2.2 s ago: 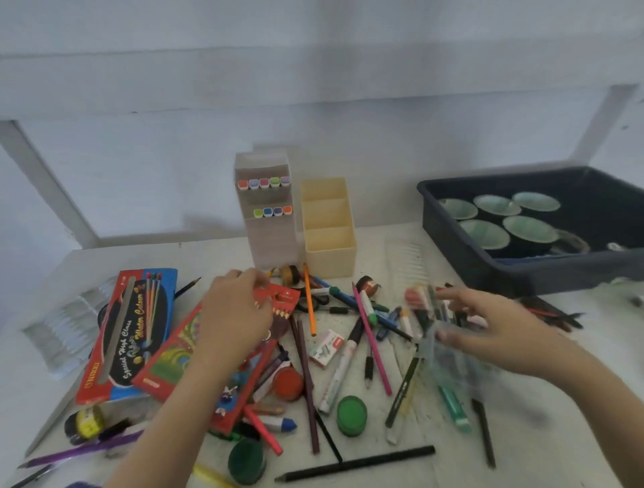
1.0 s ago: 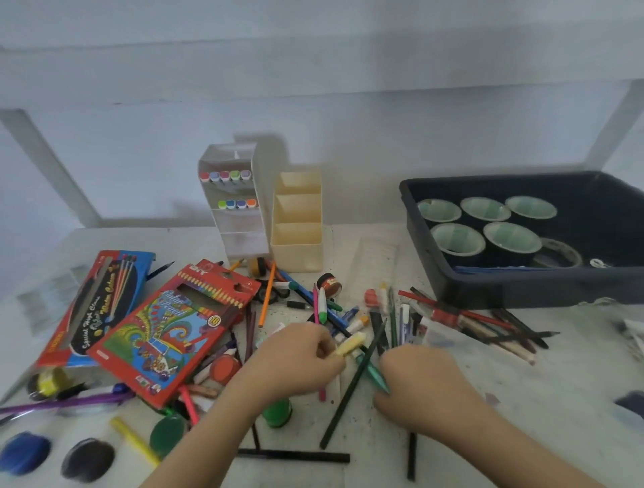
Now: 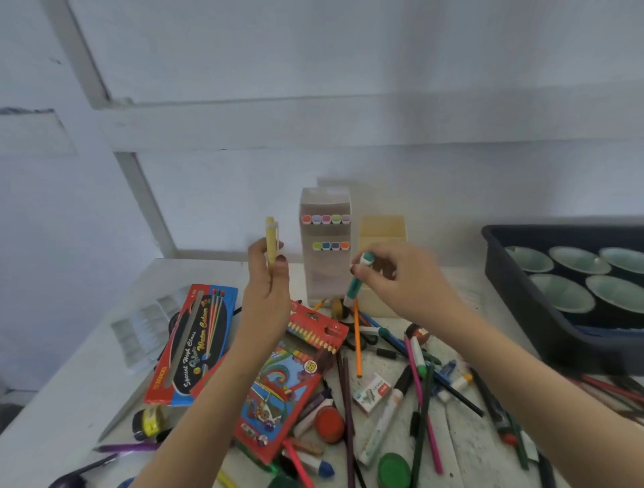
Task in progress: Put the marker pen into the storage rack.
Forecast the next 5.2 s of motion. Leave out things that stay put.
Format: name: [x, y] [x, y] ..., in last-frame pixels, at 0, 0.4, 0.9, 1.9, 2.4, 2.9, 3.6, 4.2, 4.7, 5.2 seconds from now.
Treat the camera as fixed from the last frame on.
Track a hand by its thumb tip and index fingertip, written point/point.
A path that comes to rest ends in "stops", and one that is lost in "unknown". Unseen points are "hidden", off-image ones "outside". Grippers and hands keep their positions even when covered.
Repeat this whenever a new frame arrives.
yellow marker pen: [272, 241] [251, 241] [244, 247] [251, 257] [263, 257] [301, 269] [341, 259] [338, 268] [344, 268] [344, 268]
teal marker pen: [357, 280] [298, 237] [302, 237] [308, 245] stops
left hand: [281, 253]/[286, 245] [251, 255]/[265, 241] [250, 255]/[259, 247] [254, 264]/[262, 258] [264, 264]/[274, 258] [303, 275]/[312, 265] [308, 265]/[297, 253] [301, 260]/[303, 279] [303, 260]/[308, 273] [387, 317]/[375, 298]
right hand: [352, 262]/[353, 268] [298, 238]/[299, 226] [302, 240]/[306, 229] [309, 252]/[308, 239] [313, 277]/[318, 237] [313, 273]/[309, 248] [343, 262]/[347, 255] [342, 277]/[344, 270] [344, 291]/[345, 275] [504, 356]/[512, 362]

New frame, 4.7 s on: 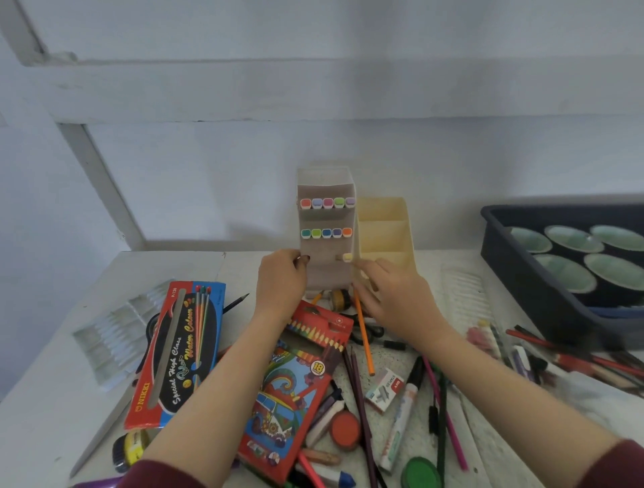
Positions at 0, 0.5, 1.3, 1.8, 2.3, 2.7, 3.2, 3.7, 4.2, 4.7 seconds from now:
purple marker pen: [523, 362] [523, 362] [533, 367] [477, 336] [368, 277] [340, 254] stops
left hand: [303, 251]/[308, 264] [403, 311]/[390, 291] [439, 375]/[427, 353] [360, 334]/[367, 316] [300, 274]/[289, 262] [299, 270]/[300, 272] [302, 271]/[302, 275] [301, 273]/[302, 276] [308, 272]/[296, 269] [355, 248]/[340, 237]
right hand: [353, 283]/[353, 266] [524, 345]/[530, 350] [524, 355]/[558, 371] [474, 324]/[481, 324] [373, 266]/[384, 259] [339, 256]/[347, 250] [328, 269]/[343, 259] [330, 259]/[337, 260] [355, 285]/[356, 280] [558, 413]/[532, 359]

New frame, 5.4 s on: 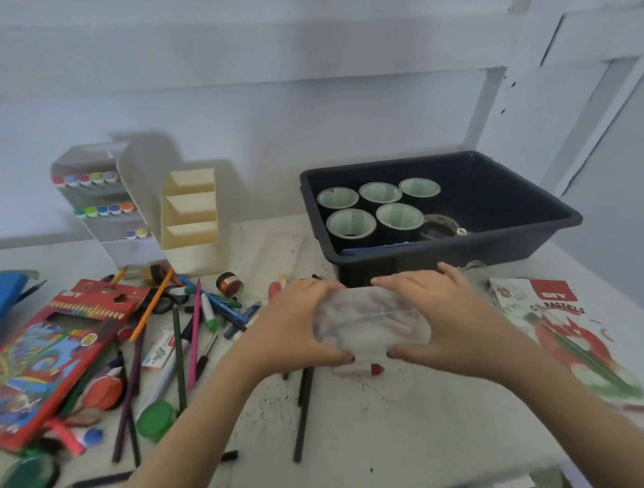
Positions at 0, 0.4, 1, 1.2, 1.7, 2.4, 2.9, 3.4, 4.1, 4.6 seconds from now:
clear plastic pencil case: [370, 322] [262, 310] [250, 321] [259, 322] [251, 328] [218, 319] stops
peach marker pen: [386, 313] [386, 313] [386, 313] [377, 307] [378, 296] [192, 251] [86, 225] [115, 241] [117, 238] [118, 236]
left hand: [357, 354]/[352, 281] [223, 349]/[223, 283] [219, 375]/[215, 307] [231, 371]/[218, 303] [219, 322]/[205, 285] [79, 291]/[78, 269] [88, 256]/[89, 246] [101, 250]/[109, 256] [100, 250]/[109, 254] [104, 281]/[92, 257]
right hand: [380, 347]/[364, 275] [426, 289]/[409, 277] [383, 360]/[358, 328] [396, 326]/[385, 318] [380, 295]/[386, 293] [189, 230]/[175, 211] [86, 232]/[76, 223] [112, 243]/[104, 235] [109, 240]/[112, 240] [137, 263]/[141, 267]

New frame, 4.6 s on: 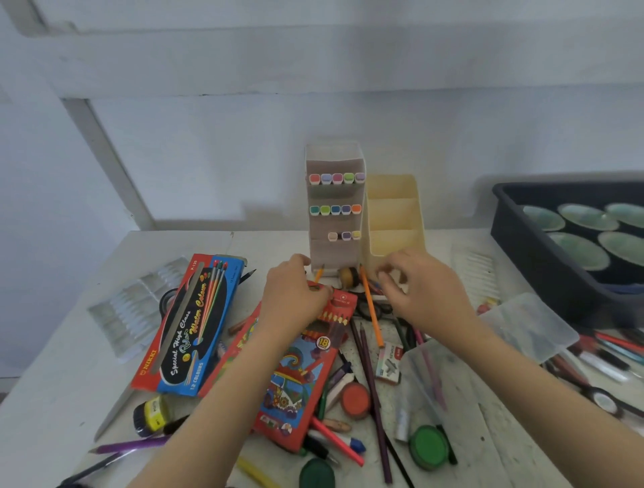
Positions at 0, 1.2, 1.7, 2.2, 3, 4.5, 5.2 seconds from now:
clear plastic pencil case: [493, 347] [493, 347] [493, 347] [493, 347] [493, 347] [509, 371] [583, 315]
white and red eraser: [389, 363] [357, 290] [328, 259] [329, 259] [321, 252] stops
left hand: [327, 281]/[308, 253] [351, 294]/[353, 286] [321, 257]/[320, 262] [325, 249]/[324, 259] [308, 274]/[297, 250] [372, 319]/[382, 307] [516, 310]/[462, 237]
right hand: [380, 271]/[378, 274] [349, 275]/[357, 273] [327, 263]/[324, 267] [327, 259]/[324, 262] [324, 271]/[314, 273] [506, 405]/[449, 330] [573, 338]/[540, 249]

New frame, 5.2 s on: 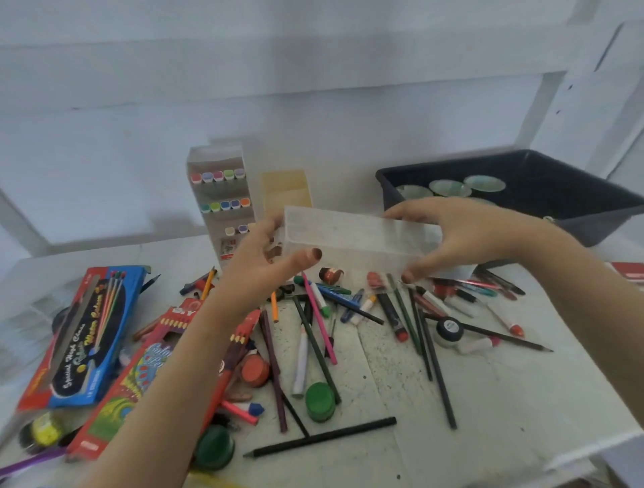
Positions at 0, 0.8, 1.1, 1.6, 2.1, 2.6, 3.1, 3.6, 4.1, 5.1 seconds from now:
clear plastic pencil case: [372, 247] [369, 373] [375, 325] [392, 295] [414, 302] stops
green and blue eraser: hidden hidden hidden hidden hidden [196, 346] [196, 346] [202, 330] [225, 256] [242, 246]
red color pencil box: [156, 382] [156, 382] [156, 382] [162, 394] [163, 365] [316, 305] [338, 300] stops
blue and red watercolor box: [86, 335] [86, 335] [86, 335] [86, 335] [86, 335] [95, 318] [88, 333] stops
left hand: [326, 251]/[310, 208] [302, 359]/[328, 304] [300, 312]/[302, 269] [238, 356]/[208, 302] [208, 319]/[211, 281] [115, 322]/[111, 291] [169, 338]/[167, 318] [205, 349]/[201, 325] [225, 274]/[221, 255] [236, 251]/[239, 259]
right hand: [396, 273]/[376, 211] [386, 415]/[375, 329] [399, 358]/[400, 307] [384, 310]/[397, 269] [210, 308]/[216, 342] [322, 249]/[322, 256] [260, 273]/[261, 260] [197, 327]/[205, 314] [233, 256]/[229, 236] [242, 256]/[246, 262]

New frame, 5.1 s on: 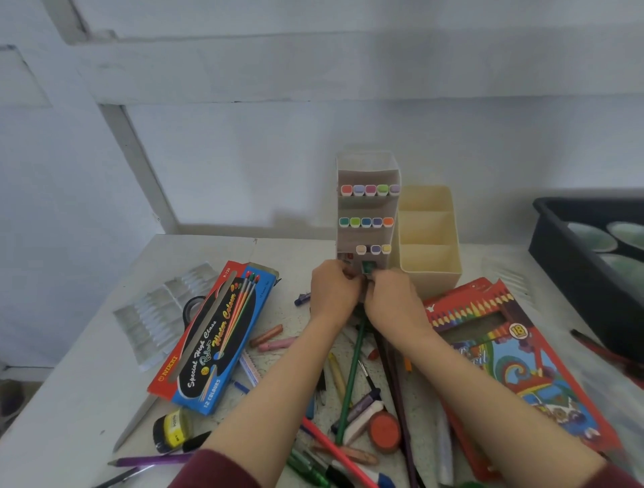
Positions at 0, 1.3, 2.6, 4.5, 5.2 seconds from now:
clear plastic pencil case: [609, 387] [609, 387] [609, 387] [534, 404] [340, 342]
red color pencil box: [508, 367] [508, 367] [500, 391] [331, 381] [331, 381]
left hand: [360, 272]/[362, 281] [367, 241]/[375, 255] [345, 368]/[351, 361] [438, 342]/[464, 334] [260, 344]/[249, 330]
right hand: [369, 281]/[368, 287] [388, 243]/[381, 261] [515, 368]/[545, 320] [635, 396]/[585, 419] [483, 331]/[522, 298]

